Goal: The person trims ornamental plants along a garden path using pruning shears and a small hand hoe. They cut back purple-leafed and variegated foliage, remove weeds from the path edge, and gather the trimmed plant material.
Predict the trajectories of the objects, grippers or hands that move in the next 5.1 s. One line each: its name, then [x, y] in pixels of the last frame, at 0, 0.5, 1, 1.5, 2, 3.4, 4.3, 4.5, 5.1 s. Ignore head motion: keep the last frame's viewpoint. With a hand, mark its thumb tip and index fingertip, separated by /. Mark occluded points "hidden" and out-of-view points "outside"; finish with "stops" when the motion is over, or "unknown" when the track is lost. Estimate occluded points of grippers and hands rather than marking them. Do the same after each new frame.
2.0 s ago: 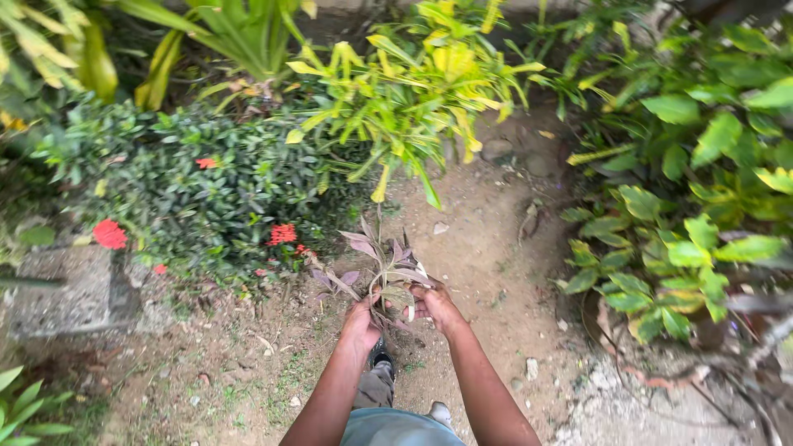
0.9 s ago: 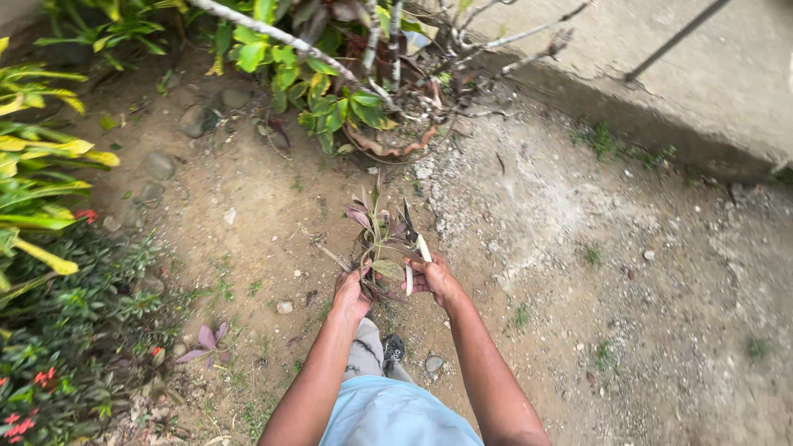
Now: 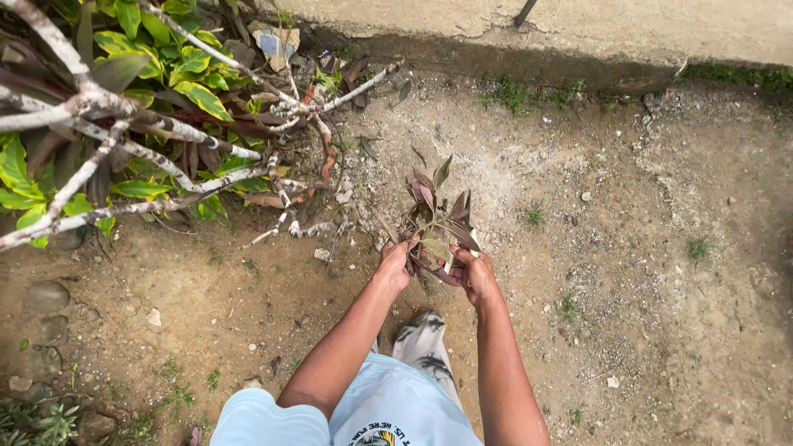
bunch of purple-leafed cuttings: [428, 225] [441, 188] [460, 139] [449, 57] [449, 7] outside outside outside outside
white-handled pruning shears: [463, 238] [481, 175] [504, 115] [494, 43] outside outside outside outside outside
left hand: [416, 236]/[416, 235] [439, 207]/[438, 204] [454, 157]/[453, 153] [441, 73]/[441, 69] [439, 24]/[441, 26] outside outside outside outside
right hand: [457, 250]/[449, 245] [479, 190]/[473, 186] [505, 127]/[495, 128] [492, 48]/[485, 54] [482, 3]/[474, 10] outside outside outside outside

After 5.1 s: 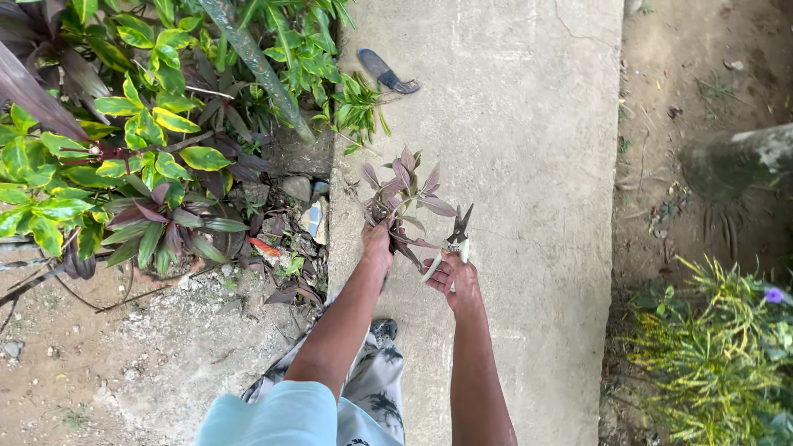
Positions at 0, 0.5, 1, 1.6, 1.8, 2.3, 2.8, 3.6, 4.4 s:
bunch of purple-leafed cuttings: [399, 198] [382, 131] [375, 115] [368, 111] [363, 119] [356, 110] stops
white-handled pruning shears: [455, 244] [442, 158] [444, 138] [442, 127] [437, 132] [444, 119] [449, 115] [426, 128] [357, 136]
broad-bladed hand hoe with black-wrapped wooden handle: [385, 74] [385, 74] [385, 74] [385, 74] [385, 74] [385, 74] [391, 83] [371, 119] [316, 162]
left hand: [387, 218]/[387, 217] [377, 146]/[376, 146] [375, 129]/[365, 126] [373, 119]/[363, 123] [374, 129]/[368, 133] [406, 100]/[399, 107] [409, 96]/[399, 106] [357, 137]/[363, 149] [311, 159]/[306, 158]
right hand: [446, 253]/[441, 254] [435, 167]/[431, 173] [441, 147]/[436, 154] [440, 133]/[440, 140] [434, 138]/[435, 145] [441, 125]/[439, 132] [445, 121]/[446, 125] [429, 137]/[428, 144] [357, 142]/[359, 149]

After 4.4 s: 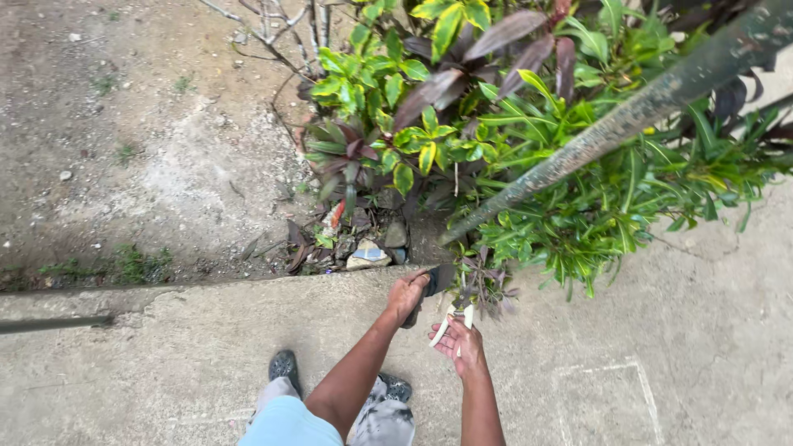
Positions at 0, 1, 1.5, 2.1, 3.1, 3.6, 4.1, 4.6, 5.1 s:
white-handled pruning shears: [457, 312] [287, 254] [207, 212] [124, 193] hidden hidden outside outside outside
broad-bladed hand hoe with black-wrapped wooden handle: [424, 287] [180, 250] [90, 196] [12, 163] outside outside outside outside outside
left hand: [428, 276]/[428, 268] [241, 255]/[243, 237] [165, 213]/[160, 197] [96, 179]/[83, 163] outside outside outside outside outside
right hand: [451, 314]/[446, 315] [292, 241]/[283, 256] [202, 208]/[222, 189] [140, 184]/[133, 168] outside/[2, 189] [7, 164]/[25, 163] outside outside outside

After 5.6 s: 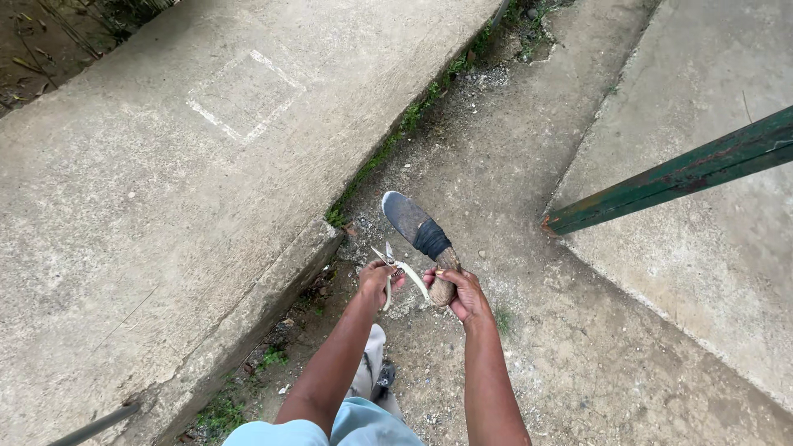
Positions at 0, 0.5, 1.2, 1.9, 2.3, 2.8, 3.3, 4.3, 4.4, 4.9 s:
white-handled pruning shears: [395, 266] [411, 199] [431, 148] [451, 113] [455, 89] [458, 72] [463, 69] [426, 70] [423, 68] [421, 65]
broad-bladed hand hoe with black-wrapped wooden handle: [426, 238] [452, 164] [479, 110] [505, 73] [510, 43] [512, 30] [513, 28] [471, 70] [468, 71] [459, 65]
left hand: [393, 267]/[390, 262] [409, 200]/[406, 196] [432, 152]/[425, 147] [453, 116]/[442, 115] [459, 91]/[448, 94] [461, 74]/[451, 77] [467, 69]/[457, 73] [429, 69]/[416, 78] [426, 68]/[413, 77] [421, 90]/[424, 91]
right hand: [441, 274]/[435, 268] [463, 195]/[459, 192] [494, 135]/[489, 137] [525, 92]/[519, 94] [528, 59]/[523, 62] [534, 41]/[526, 45] [534, 36]/[529, 38] [490, 70]/[483, 66] [486, 71]/[481, 66] [477, 59]/[468, 55]

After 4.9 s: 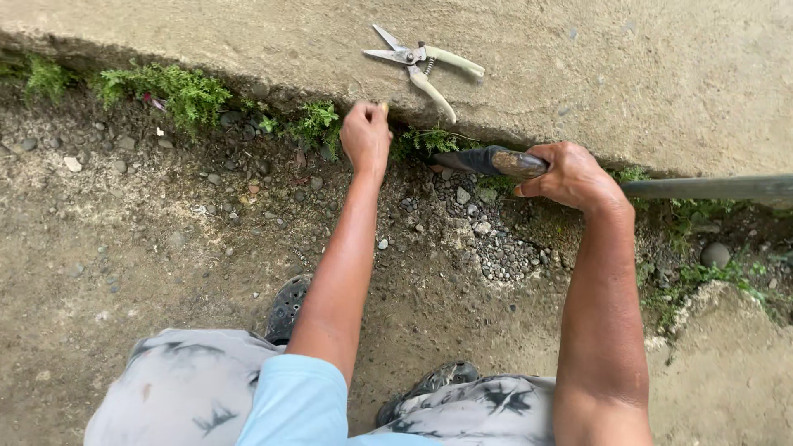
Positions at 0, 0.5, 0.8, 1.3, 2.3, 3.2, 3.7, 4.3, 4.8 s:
broad-bladed hand hoe with black-wrapped wooden handle: [486, 160] [470, 141] [475, 134] [464, 140] [464, 151] [423, 162] stops
small clump of green weeds: [316, 124] [316, 124] [316, 124] [316, 124] [316, 124] [301, 116] [308, 118] [310, 130] [298, 142]
left hand: [381, 104]/[385, 113] [391, 137]/[392, 138] [371, 151]/[374, 151] [391, 152]/[377, 143] [383, 130]/[381, 128] [310, 110]/[309, 109] [316, 106]/[313, 104] [316, 102]/[305, 101] [286, 137]/[291, 137]
right hand: [519, 197]/[523, 169] [503, 175]/[504, 157] [506, 166]/[505, 139] [502, 174]/[502, 143] [504, 179]/[504, 148] [467, 182]/[466, 156] [468, 176]/[470, 145] [471, 180]/[474, 154] [468, 178]/[470, 149]

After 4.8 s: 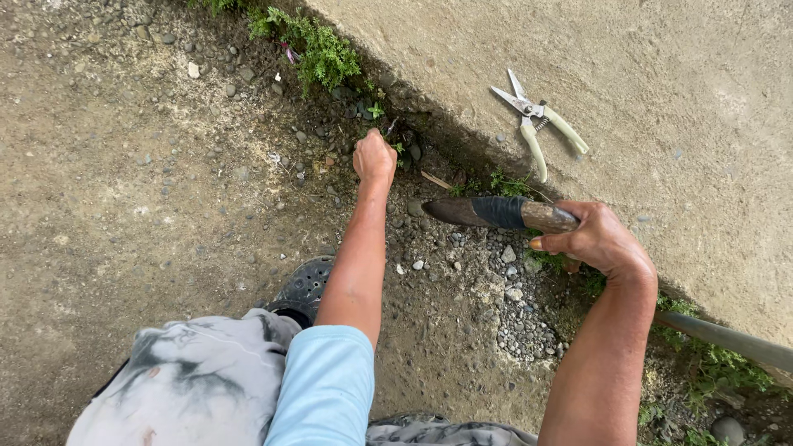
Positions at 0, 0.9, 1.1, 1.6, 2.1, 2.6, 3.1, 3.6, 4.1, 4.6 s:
white-handled pruning shears: [533, 113] [533, 113] [533, 113] [533, 113] [533, 113] [533, 113] [533, 113] [485, 137] [423, 119] outside
broad-bladed hand hoe with black-wrapped wooden handle: [499, 212] [495, 192] [490, 193] [495, 179] [520, 117] [504, 109] [483, 100] [503, 98] [444, 75] outside
left hand: [378, 140]/[382, 142] [399, 142]/[403, 144] [376, 148]/[383, 151] [386, 116]/[386, 116] [350, 68]/[322, 15] [338, 33]/[342, 46] [344, 78]/[319, 59] [334, 78]/[344, 78] [344, 73]/[334, 65] outside/[450, 26]
right hand: [535, 249]/[545, 223] [523, 229]/[537, 202] [521, 230]/[540, 196] [524, 218]/[536, 186] [544, 165]/[572, 115] [538, 147]/[552, 126] [510, 141]/[544, 127] [518, 154]/[546, 137] [449, 146]/[471, 137] [466, 84]/[480, 65]

